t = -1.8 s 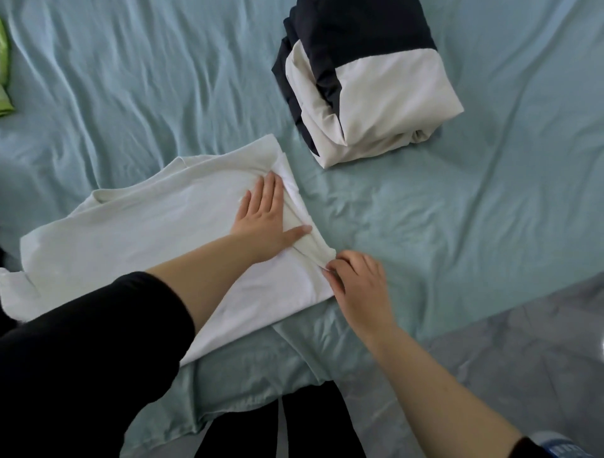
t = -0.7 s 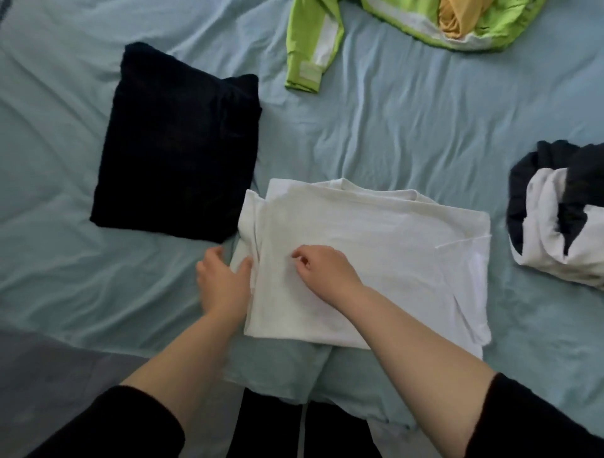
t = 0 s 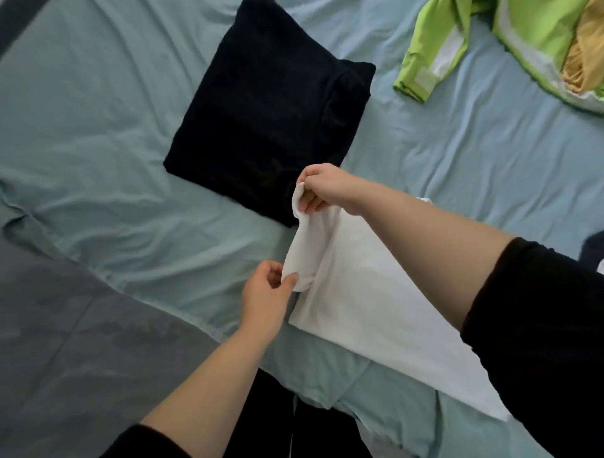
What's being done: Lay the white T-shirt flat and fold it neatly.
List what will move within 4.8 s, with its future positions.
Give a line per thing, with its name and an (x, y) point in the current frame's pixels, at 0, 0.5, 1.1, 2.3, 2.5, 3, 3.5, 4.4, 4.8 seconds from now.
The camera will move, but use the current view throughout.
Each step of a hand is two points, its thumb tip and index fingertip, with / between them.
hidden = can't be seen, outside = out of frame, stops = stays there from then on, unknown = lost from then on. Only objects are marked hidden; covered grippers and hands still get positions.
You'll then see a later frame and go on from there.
white T-shirt: (377, 297) (421, 302) (435, 272) (454, 300) (474, 302) (488, 313) (477, 315) (475, 319) (451, 289)
left hand: (295, 273)/(288, 275) (331, 299)/(334, 289) (332, 280)/(318, 273) (443, 334)/(442, 330) (502, 353)/(501, 351) (531, 361)/(514, 359) (487, 297)/(494, 264) (436, 294)/(427, 299) (418, 228)/(428, 223)
right hand: (312, 187)/(298, 193) (367, 215)/(356, 217) (348, 224)/(341, 236) (462, 269)/(459, 275) (520, 290)/(519, 297) (542, 288)/(542, 297) (485, 309)/(498, 283) (503, 328)/(500, 337) (491, 289)/(491, 288)

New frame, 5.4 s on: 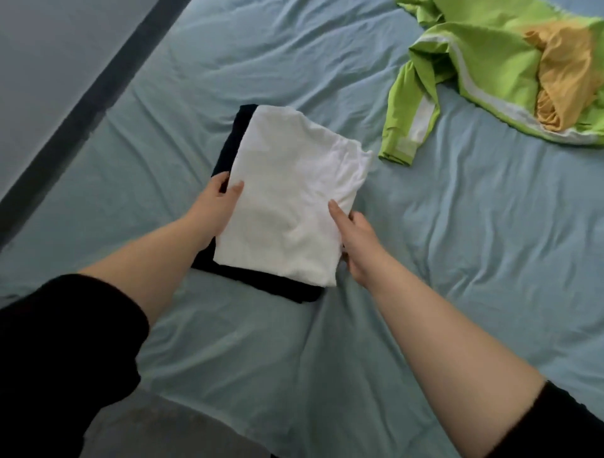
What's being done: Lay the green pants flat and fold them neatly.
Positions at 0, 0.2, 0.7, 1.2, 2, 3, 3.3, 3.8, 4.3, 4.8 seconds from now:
green pants with white stripes: (495, 66) (495, 66) (495, 66) (495, 66) (497, 158) (437, 294) (421, 310) (430, 326) (452, 311) (441, 331)
mustard yellow garment: (564, 74) (564, 74) (564, 74) (564, 74) (564, 74) (564, 74) (441, 309) (494, 325) (544, 230) (600, 249)
left hand: (243, 180)/(239, 177) (230, 240)/(219, 216) (363, 256)/(363, 224) (424, 279)/(365, 224) (403, 258)/(363, 226) (548, 356)/(461, 304) (477, 391)/(457, 361) (441, 365)/(432, 328) (499, 330)/(466, 284) (498, 368)/(454, 349)
right hand: (327, 202)/(328, 209) (312, 258)/(323, 252) (385, 260)/(386, 264) (395, 170)/(408, 129) (434, 323)/(440, 316) (526, 396)/(509, 393) (573, 405)/(553, 393) outside (598, 278)/outside (569, 387)/(545, 357)

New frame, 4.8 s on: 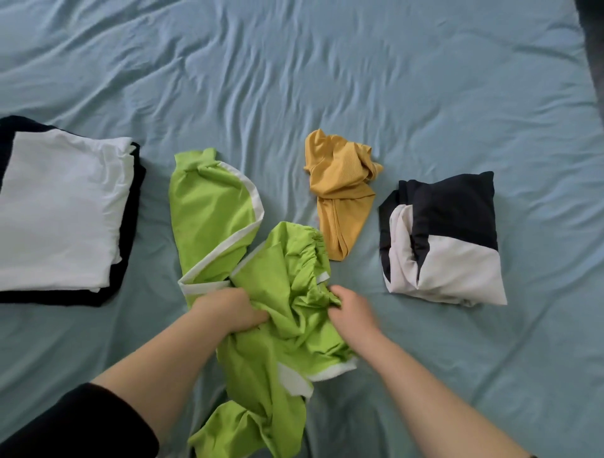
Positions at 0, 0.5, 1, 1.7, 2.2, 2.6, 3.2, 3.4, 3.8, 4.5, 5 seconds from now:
green pants with white stripes: (264, 293) (285, 286) (275, 228) (264, 193) (237, 213) (222, 239) (196, 248) (191, 251) (229, 248) (254, 294) (253, 296)
left hand: (270, 310)/(250, 305) (281, 270)/(263, 231) (232, 199)/(243, 181) (207, 246)/(212, 235) (203, 299)/(209, 294) (158, 310)/(158, 317) (108, 391)/(105, 395) (106, 398)/(89, 394) (214, 381)/(215, 390) outside (216, 421)/(195, 376)
right hand: (332, 308)/(322, 290) (342, 322)/(347, 338) (351, 208)/(342, 210) (229, 267)/(224, 274) (215, 290)/(219, 277) (212, 342)/(216, 345) (161, 417)/(165, 419) (172, 416)/(180, 434) (274, 366)/(290, 376) (377, 434)/(378, 438) (342, 431)/(353, 399)

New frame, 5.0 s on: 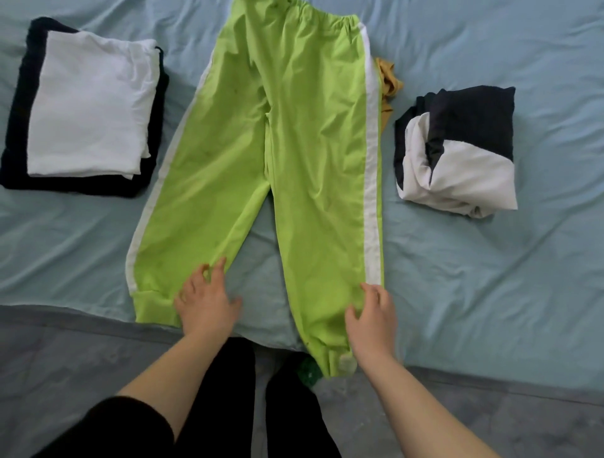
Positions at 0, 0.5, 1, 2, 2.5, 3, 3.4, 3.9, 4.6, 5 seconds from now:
green pants with white stripes: (274, 170) (264, 168) (249, 151) (302, 177) (326, 190) (330, 195) (314, 210) (310, 203) (317, 171) (326, 173)
left hand: (238, 297)/(219, 258) (199, 271)/(189, 245) (141, 228)/(138, 232) (327, 285)/(328, 254) (376, 307)/(376, 277) (297, 255)/(282, 258) (267, 298)/(265, 300) (282, 173)/(269, 164) (293, 118)/(290, 96) (278, 122)/(284, 134)
right hand: (351, 309)/(362, 287) (233, 258)/(236, 228) (193, 225)/(204, 215) (338, 213)/(327, 202) (370, 275)/(378, 282) (377, 260)/(379, 261) (352, 301)/(358, 305) (320, 184)/(323, 164) (330, 94)/(322, 66) (372, 111)/(372, 93)

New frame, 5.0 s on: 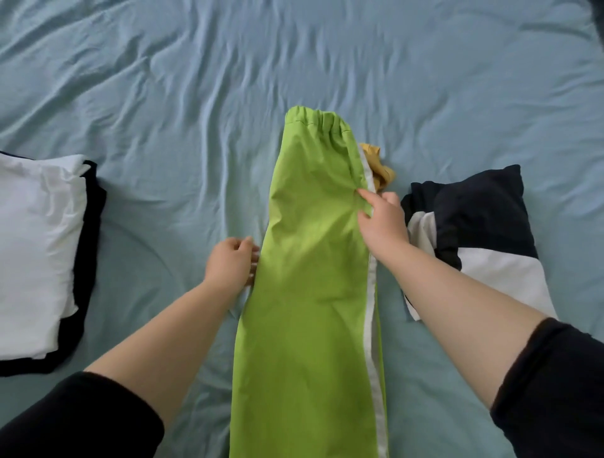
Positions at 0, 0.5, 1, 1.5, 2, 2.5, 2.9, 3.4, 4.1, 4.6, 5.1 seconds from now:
green pants with white stripes: (316, 288) (319, 301) (304, 310) (294, 310) (293, 288) (271, 236) (271, 243) (268, 258) (274, 261) (271, 225) (273, 282)
left hand: (249, 237)/(258, 252) (283, 281)/(292, 293) (234, 271)/(224, 287) (244, 241)/(231, 242) (259, 182)/(260, 184) (254, 162)/(229, 114) (260, 247)/(245, 208) (277, 391)/(274, 338) (246, 392)/(272, 359) (225, 274)/(225, 292) (220, 398)/(214, 410)
right hand: (364, 211)/(361, 187) (367, 274)/(373, 292) (362, 243)/(368, 255) (352, 209)/(363, 214) (354, 181)/(351, 185) (287, 167)/(290, 134) (288, 246)/(305, 210) (310, 375)/(303, 334) (346, 366)/(325, 339) (332, 259)/(342, 272) (342, 376)/(354, 399)

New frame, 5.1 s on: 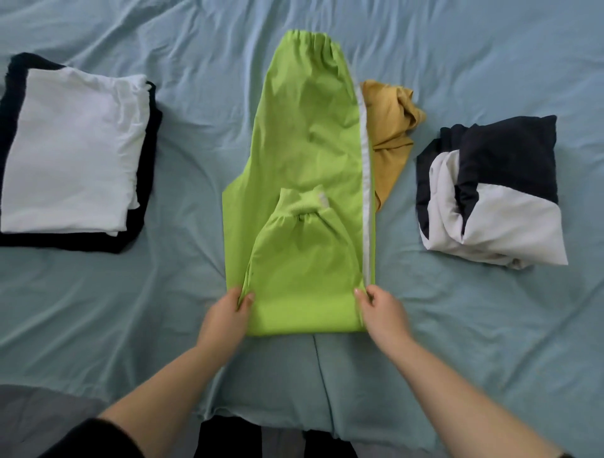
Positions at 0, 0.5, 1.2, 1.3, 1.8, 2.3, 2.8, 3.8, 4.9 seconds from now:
green pants with white stripes: (302, 203) (304, 230) (303, 225) (303, 224) (302, 224) (308, 302) (303, 304) (298, 296) (428, 255)
left hand: (250, 292)/(244, 303) (317, 313)/(299, 254) (335, 309)/(304, 238) (335, 310)/(305, 239) (336, 308)/(304, 237) (235, 285)/(273, 298) (267, 276)/(262, 270) (304, 363)/(272, 296) (374, 260)/(390, 254)
right hand: (355, 289)/(364, 308) (321, 303)/(321, 263) (318, 109)/(340, 94) (318, 103)/(339, 100) (314, 125)/(327, 109) (346, 347)/(336, 332) (363, 359)/(328, 331) (313, 355)/(329, 303) (473, 273)/(481, 254)

